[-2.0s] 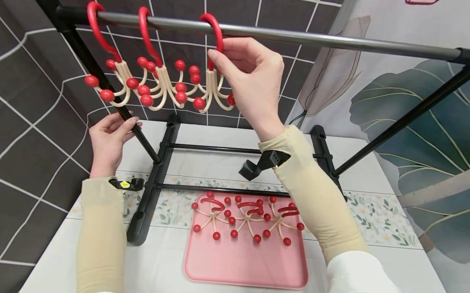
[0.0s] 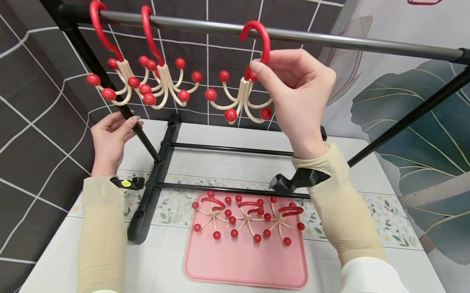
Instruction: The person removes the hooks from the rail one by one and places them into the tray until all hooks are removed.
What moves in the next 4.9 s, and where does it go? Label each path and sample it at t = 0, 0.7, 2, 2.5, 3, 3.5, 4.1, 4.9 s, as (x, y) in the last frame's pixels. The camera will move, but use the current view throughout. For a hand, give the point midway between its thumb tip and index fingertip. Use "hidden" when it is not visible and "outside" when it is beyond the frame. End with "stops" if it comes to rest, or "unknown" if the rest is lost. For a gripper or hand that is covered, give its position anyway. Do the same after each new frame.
red and cream multi-prong hook: (245, 88) (243, 121) (238, 171) (236, 190) (228, 208) (215, 233) (212, 245) (212, 249)
right hand: (262, 59) (261, 102) (252, 162) (253, 183) (247, 204) (233, 231) (225, 242) (222, 248)

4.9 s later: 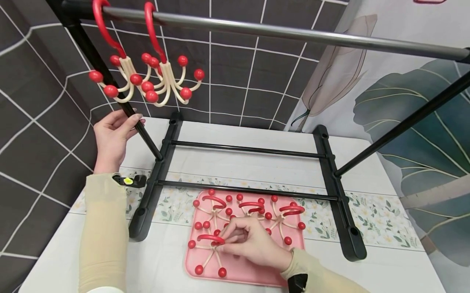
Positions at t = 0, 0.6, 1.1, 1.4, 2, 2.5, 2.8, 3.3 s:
right hand: (223, 247) (222, 245) (232, 225) (243, 207) (268, 153) (255, 112) (238, 88) (203, 52)

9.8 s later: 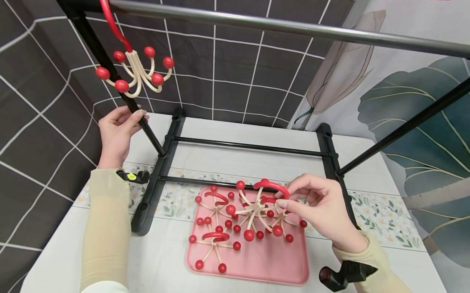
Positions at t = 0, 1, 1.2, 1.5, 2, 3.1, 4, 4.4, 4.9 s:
red and cream multi-prong hook: (258, 207) (254, 241) (252, 243) (250, 244) (245, 243) stops
right hand: (287, 200) (277, 236) (274, 240) (270, 242) (267, 242) (273, 223) (308, 156) (298, 123) unknown

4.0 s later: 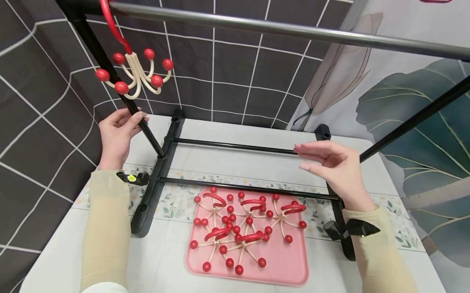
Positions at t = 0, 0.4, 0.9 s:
right hand: (306, 156) (297, 124) unknown

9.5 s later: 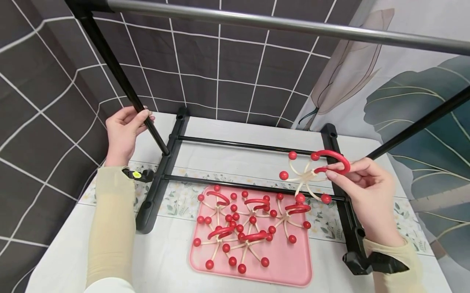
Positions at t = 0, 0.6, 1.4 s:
red and cream multi-prong hook: (308, 175) (317, 195) (297, 239)
right hand: (340, 172) (354, 193) (328, 239)

